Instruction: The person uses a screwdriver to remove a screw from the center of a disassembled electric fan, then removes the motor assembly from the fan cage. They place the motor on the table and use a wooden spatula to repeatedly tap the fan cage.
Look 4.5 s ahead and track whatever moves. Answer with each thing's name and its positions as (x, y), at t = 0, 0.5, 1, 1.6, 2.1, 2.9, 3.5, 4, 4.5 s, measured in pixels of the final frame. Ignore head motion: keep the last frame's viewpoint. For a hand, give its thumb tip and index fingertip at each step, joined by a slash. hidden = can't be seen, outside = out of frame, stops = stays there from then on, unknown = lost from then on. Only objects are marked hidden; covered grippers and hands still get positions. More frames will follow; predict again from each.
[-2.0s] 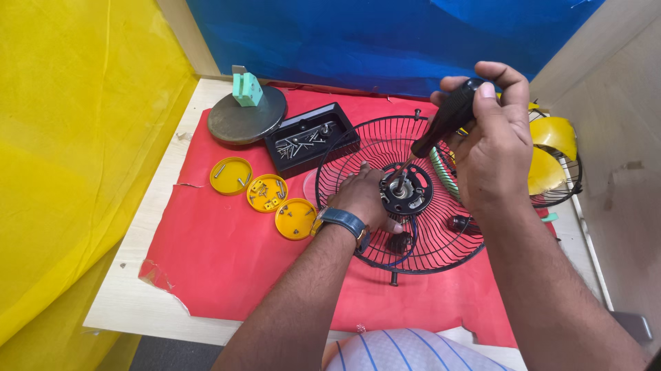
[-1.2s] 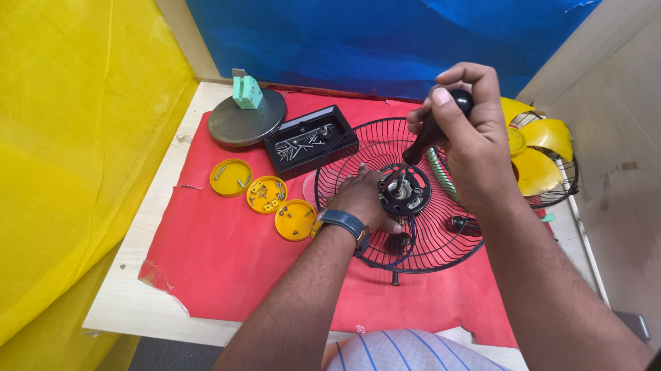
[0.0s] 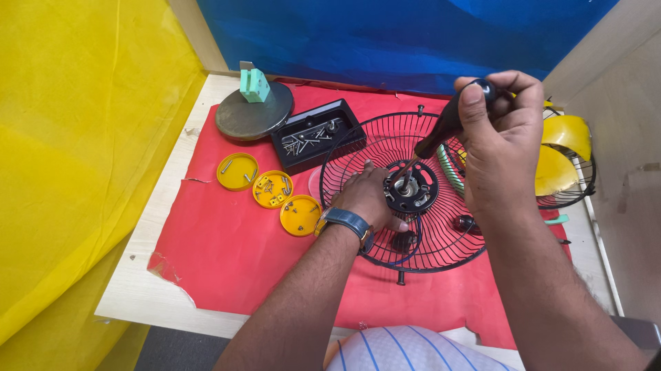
black-handled screwdriver: (440, 132) (441, 138) (448, 141) (441, 134) (490, 121) (495, 126) (512, 139) (495, 148) (496, 149)
small metal screw: hidden hidden hidden hidden hidden (396, 171) (415, 157) (402, 170) (402, 170)
left hand: (404, 235)/(385, 172) (404, 236)/(389, 175) (405, 235)/(387, 174) (404, 235)/(389, 176) (408, 220)/(391, 170) (407, 191)/(384, 166) (413, 192)/(387, 168) (420, 180)/(407, 165) (403, 174)/(396, 171)
right hand: (474, 86)/(492, 82) (456, 98)/(469, 87) (480, 90)/(489, 89) (481, 99)/(487, 80) (581, 69)/(578, 61) (612, 76)/(584, 88) (631, 110)/(578, 114) (597, 116)/(559, 120) (600, 117)/(564, 119)

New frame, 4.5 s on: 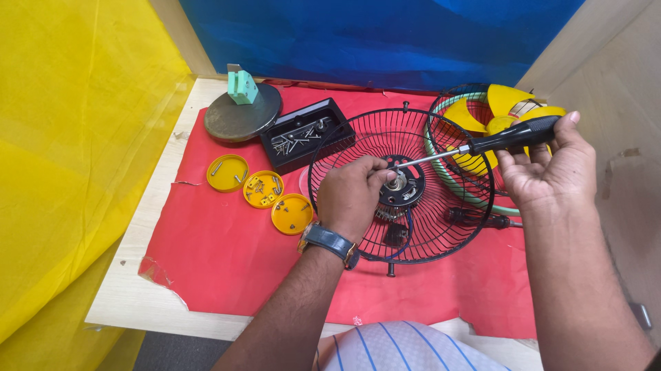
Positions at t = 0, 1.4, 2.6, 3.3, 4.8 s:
black-handled screwdriver: (481, 145) (472, 153) (441, 146) (319, 219) (304, 242)
left hand: (391, 173)/(384, 170) (299, 217)/(298, 204) (347, 156)/(335, 176) (245, 187)/(266, 189) (251, 214)/(253, 214)
right hand: (579, 110)/(546, 114) (558, 117)/(532, 121) (531, 106)/(515, 109) (368, 237)/(364, 225) (359, 244)/(350, 229)

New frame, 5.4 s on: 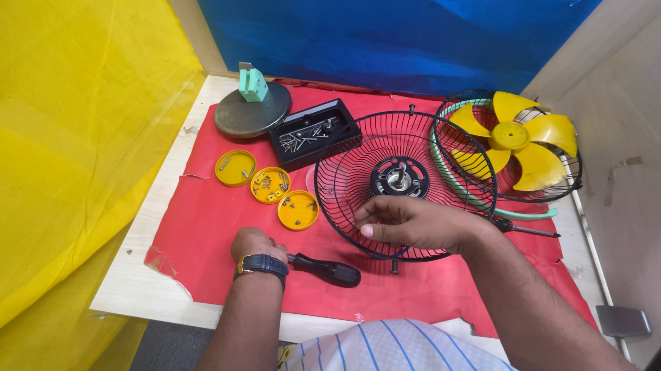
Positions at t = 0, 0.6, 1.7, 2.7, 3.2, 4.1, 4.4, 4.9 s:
black-handled screwdriver: (305, 263) (347, 260) stops
black wire fan cage: (403, 182) (403, 182) (404, 183) (404, 181) (405, 174) (402, 131) (365, 119) (350, 102)
left hand: (253, 232)/(263, 231) (283, 204)/(265, 243) (350, 179)/(312, 189) (348, 196)/(344, 194) (347, 187)/(344, 188) (327, 157)/(336, 159) (309, 169)/(318, 158) (312, 159)/(317, 145)
right hand: (364, 231)/(355, 224) (369, 224)/(362, 218) (460, 171)/(488, 156) (482, 178)/(487, 159) (489, 169)/(490, 149) (557, 127)/(474, 138) (455, 155)/(425, 160) (442, 154)/(427, 148)

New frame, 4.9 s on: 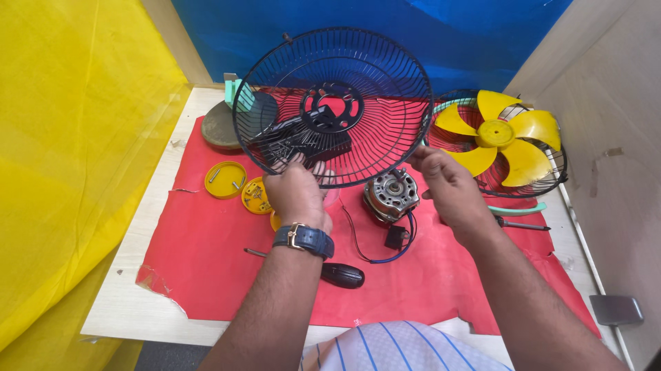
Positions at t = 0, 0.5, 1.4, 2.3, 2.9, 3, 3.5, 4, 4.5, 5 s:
black wire fan cage: (333, 107) (417, 114) (473, 134) stops
metal fan motor with wires: (391, 194) (391, 194) (403, 195) (400, 194) (381, 194) (382, 197) (396, 181) (392, 183) (389, 185) (363, 174)
left hand: (299, 166)/(303, 151) (379, 142)/(367, 145) (407, 187)/(408, 168) (396, 180)/(396, 173) (349, 171)/(346, 166) (342, 175)/(339, 169) (342, 163)/(354, 164) (380, 163)/(390, 170) (387, 165)/(392, 171) (350, 156)/(350, 159)
right hand: (428, 154)/(413, 148) (483, 154)/(472, 154) (505, 168)/(496, 169) (509, 157)/(546, 183) (459, 151)/(439, 169) (429, 163)/(418, 180) (396, 203)/(414, 158) (391, 207)/(402, 165) (393, 200)/(396, 173) (385, 225)/(372, 219)

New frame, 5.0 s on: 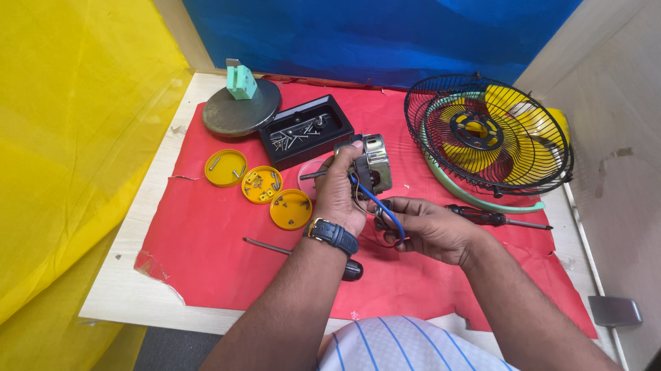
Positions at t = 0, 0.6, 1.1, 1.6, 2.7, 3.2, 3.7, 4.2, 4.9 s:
metal fan motor with wires: (369, 165) (367, 184) (379, 203) (389, 215) (395, 218) (392, 218) (389, 219) (394, 221) (395, 216)
left hand: (356, 145)/(356, 148) (368, 156)/(357, 164) (392, 178)/(370, 185) (383, 199)/(391, 190) (401, 208)/(388, 203) (398, 217)/(363, 197) (400, 214)/(380, 202) (405, 223)/(370, 203) (399, 214)/(381, 189)
right hand: (388, 217)/(375, 211) (408, 191)/(403, 184) (404, 179)/(381, 195) (405, 195)/(387, 212) (410, 188)/(400, 209) (409, 189)/(407, 206) (412, 187)/(404, 206) (416, 194)/(409, 210) (424, 205)/(422, 196)

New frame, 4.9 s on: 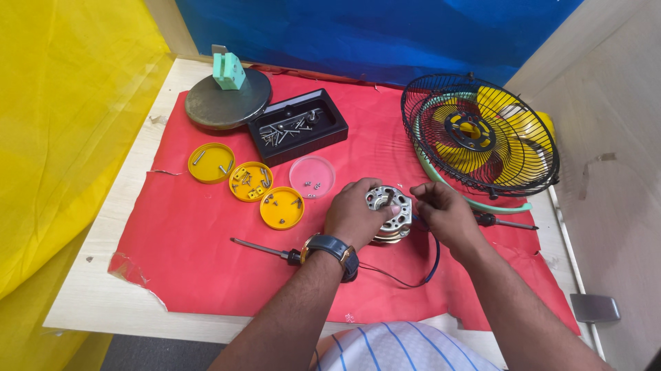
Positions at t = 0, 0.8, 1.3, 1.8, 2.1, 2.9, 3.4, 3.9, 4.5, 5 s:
left hand: (396, 211)/(377, 185) (399, 240)/(377, 180) (397, 239)/(378, 175) (397, 237)/(378, 177) (400, 238)/(381, 182) (392, 236)/(376, 180) (395, 234)/(373, 176) (390, 235)/(386, 174) (407, 236)/(372, 174) (406, 234)/(375, 175)
right hand: (417, 200)/(414, 192) (391, 242)/(401, 179) (397, 240)/(406, 189) (401, 236)/(406, 190) (404, 238)/(405, 187) (424, 223)/(424, 200) (432, 215)/(431, 209) (415, 226)/(422, 221) (443, 188)/(459, 158) (449, 184)/(455, 174)

